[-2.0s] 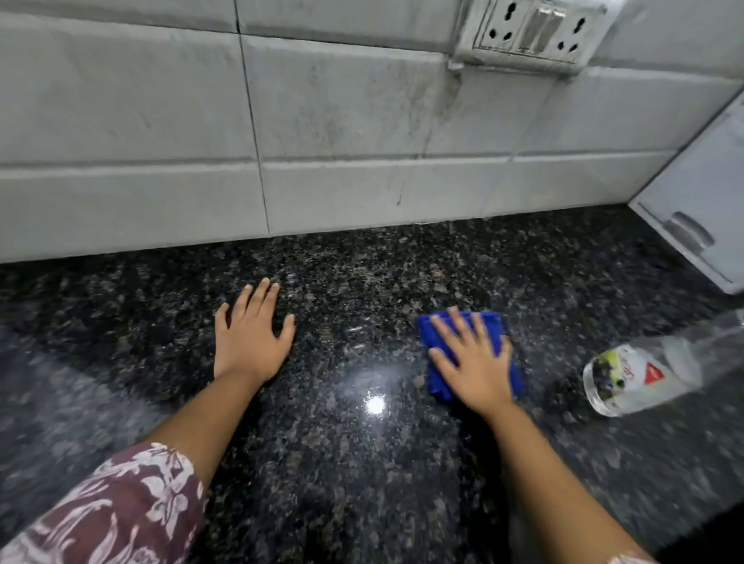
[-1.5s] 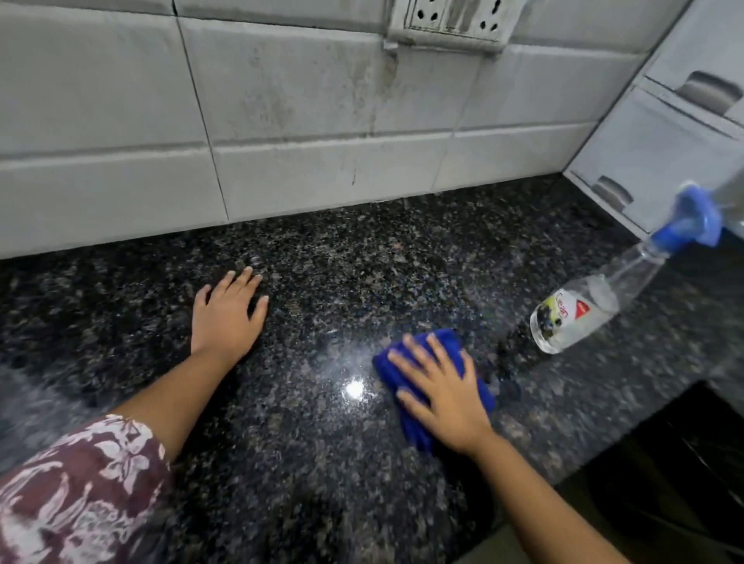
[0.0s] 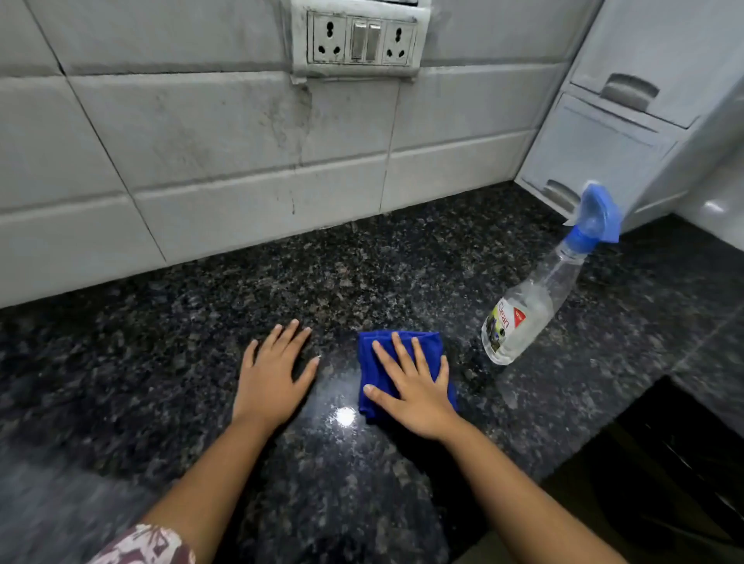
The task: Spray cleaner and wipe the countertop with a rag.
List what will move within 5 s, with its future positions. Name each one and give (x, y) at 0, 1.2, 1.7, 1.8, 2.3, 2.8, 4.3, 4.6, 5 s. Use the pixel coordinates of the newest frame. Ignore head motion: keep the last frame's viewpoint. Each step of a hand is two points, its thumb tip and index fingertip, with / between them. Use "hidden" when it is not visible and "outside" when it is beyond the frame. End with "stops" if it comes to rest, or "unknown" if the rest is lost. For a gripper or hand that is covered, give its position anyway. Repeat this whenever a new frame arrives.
blue cloth rag: (402, 372) (381, 377) (387, 352) (386, 340) (378, 364) (372, 300) (334, 391) stops
clear spray bottle with blue nozzle: (544, 292) (544, 292) (544, 292) (544, 292) (544, 292) (544, 292) (534, 289) (521, 288) (528, 284)
left hand: (316, 357)/(306, 327) (364, 427)/(363, 393) (343, 289)/(347, 310) (333, 255)/(343, 275) (384, 343)/(345, 276) (347, 279)/(354, 262) (417, 327)/(394, 303) (434, 326)/(395, 303) (432, 326)/(394, 302)
right hand: (364, 386)/(374, 341) (424, 414)/(416, 401) (421, 273)/(417, 279) (423, 248)/(405, 255) (393, 316)/(406, 296) (404, 272)/(398, 254) (534, 194)/(525, 189) (462, 215)/(460, 234) (476, 198)/(476, 212)

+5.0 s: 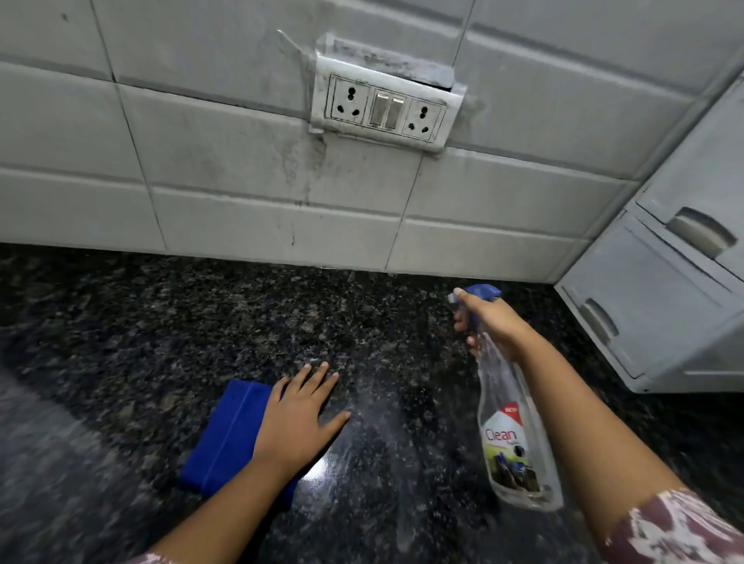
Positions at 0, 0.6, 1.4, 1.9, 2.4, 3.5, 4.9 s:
blue cloth rag: (234, 440) (234, 440) (234, 440) hidden hidden (290, 402) (397, 307)
clear spray bottle with blue nozzle: (505, 405) (596, 539) outside outside (726, 465) stops
left hand: (350, 409)/(336, 366) (354, 413)/(348, 377) (503, 448)/(504, 414) (601, 501)/(597, 461) (603, 487)/(604, 449) (242, 344)/(242, 324) (277, 312)/(282, 290)
right hand: (455, 290)/(451, 304) (510, 379)/(510, 412) (667, 414)/(648, 426) outside outside (292, 378)/(308, 378) (364, 286)/(388, 280)

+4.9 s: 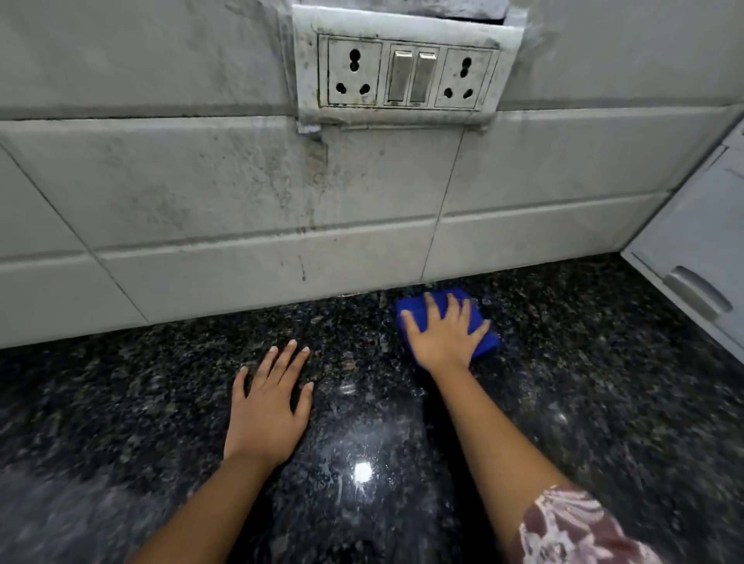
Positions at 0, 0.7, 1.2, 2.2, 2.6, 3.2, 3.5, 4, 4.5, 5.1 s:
blue cloth rag: (446, 327) (421, 438) (416, 506) outside outside outside outside (596, 484) (551, 373) (420, 326)
left hand: (307, 383)/(305, 345) (307, 381)/(302, 346) (307, 382)/(302, 347) (308, 382)/(302, 350) (311, 385)/(303, 355) (425, 412)/(403, 372) (423, 411)/(402, 370) (429, 412)/(404, 370) (429, 409)/(406, 369) (424, 410)/(403, 374)
right hand: (405, 313)/(429, 295) (392, 482)/(389, 400) (381, 525)/(375, 444) outside/(452, 507) outside outside/(634, 552) outside/(567, 537) (574, 500)/(542, 437) (529, 372)/(511, 335) (401, 331)/(387, 306)

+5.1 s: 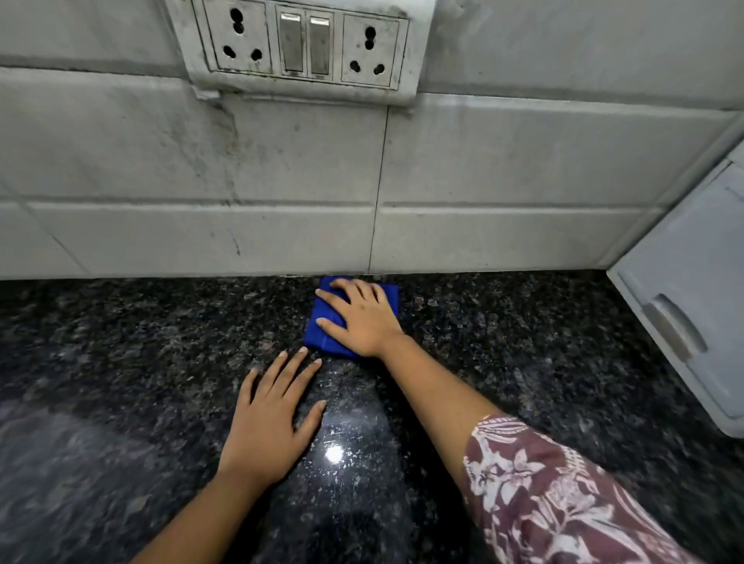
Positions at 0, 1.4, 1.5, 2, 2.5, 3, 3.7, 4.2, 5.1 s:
blue cloth rag: (351, 317) (589, 424) (550, 403) (563, 527) outside outside stops
left hand: (320, 401)/(316, 362) (322, 403)/(318, 358) (322, 403)/(317, 358) (320, 400)/(315, 360) (377, 405)/(364, 373) (541, 448)/(520, 401) (547, 446)/(520, 397) (543, 446)/(520, 399) (540, 446)/(519, 401)
right hand: (322, 319)/(324, 292) (553, 404)/(573, 378) (514, 388)/(532, 360) (527, 522)/(535, 463) (544, 556)/(561, 490) outside outside outside outside

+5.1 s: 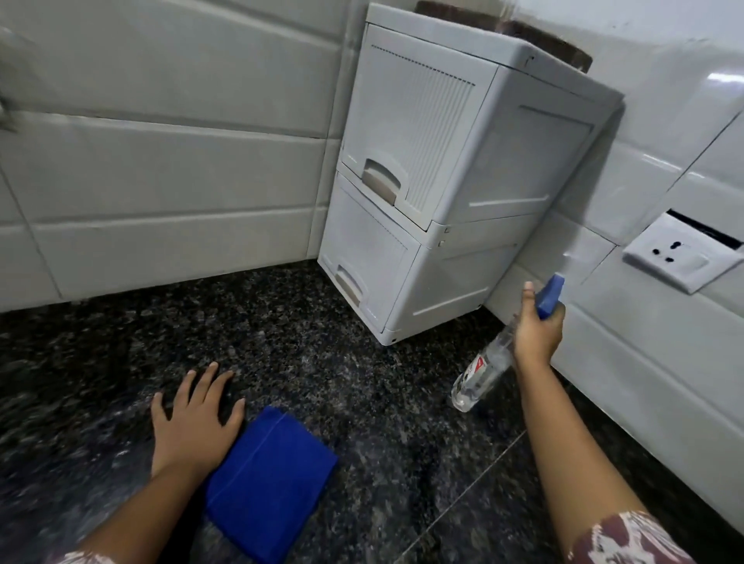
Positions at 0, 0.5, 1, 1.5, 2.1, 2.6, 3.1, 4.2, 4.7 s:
blue cloth rag: (271, 483) (259, 486) (295, 380) (199, 309) (307, 288) (311, 326) (302, 337) (325, 452) (355, 528)
clear spray bottle with blue nozzle: (500, 354) (463, 355) stops
left hand: (241, 398)/(227, 370) (239, 390)/(223, 376) (205, 353)/(186, 332) (203, 359)/(182, 341) (204, 349)/(182, 329) (205, 353)/(182, 330) (204, 352)/(183, 328) (204, 355)/(183, 329) (207, 354)/(196, 337)
right hand: (528, 286)/(536, 297) (263, 452)/(283, 403) (274, 371)/(281, 343) (175, 305)/(185, 288) (288, 280)/(301, 267) (275, 312)/(293, 298) (269, 327)/(282, 306) (291, 465)/(288, 414) (313, 547)/(316, 478)

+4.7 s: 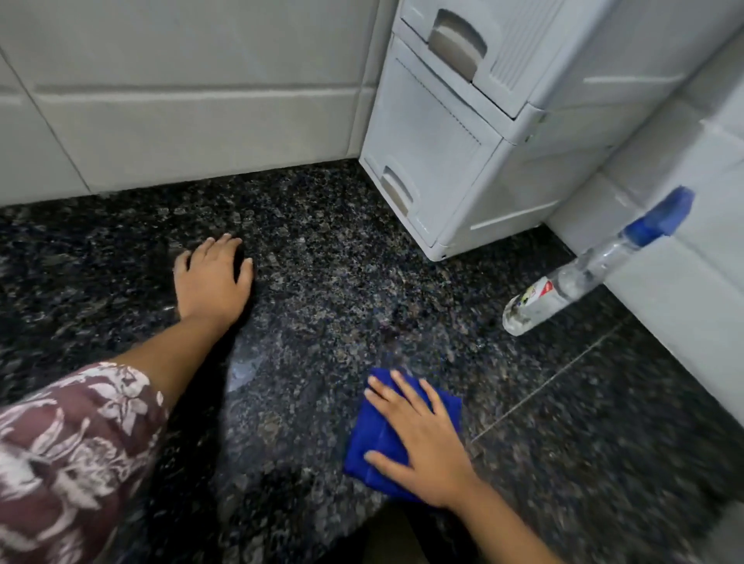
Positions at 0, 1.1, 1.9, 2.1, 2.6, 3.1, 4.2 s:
blue cloth rag: (401, 435) (404, 344) stops
clear spray bottle with blue nozzle: (584, 273) (584, 273) (570, 283) (594, 313) (642, 422) (694, 433) outside
left hand: (247, 259)/(234, 240) (364, 291)/(350, 264) (473, 356)/(452, 320) (472, 356)/(451, 319) (473, 356)/(456, 315) (474, 357)/(456, 315) (500, 423)/(487, 379)
right hand: (364, 450)/(365, 389) (386, 331)/(399, 294) (600, 228)/(615, 223) (620, 252)/(639, 236) (576, 305)/(575, 325) (667, 314)/(661, 322) (715, 533)/(711, 536)

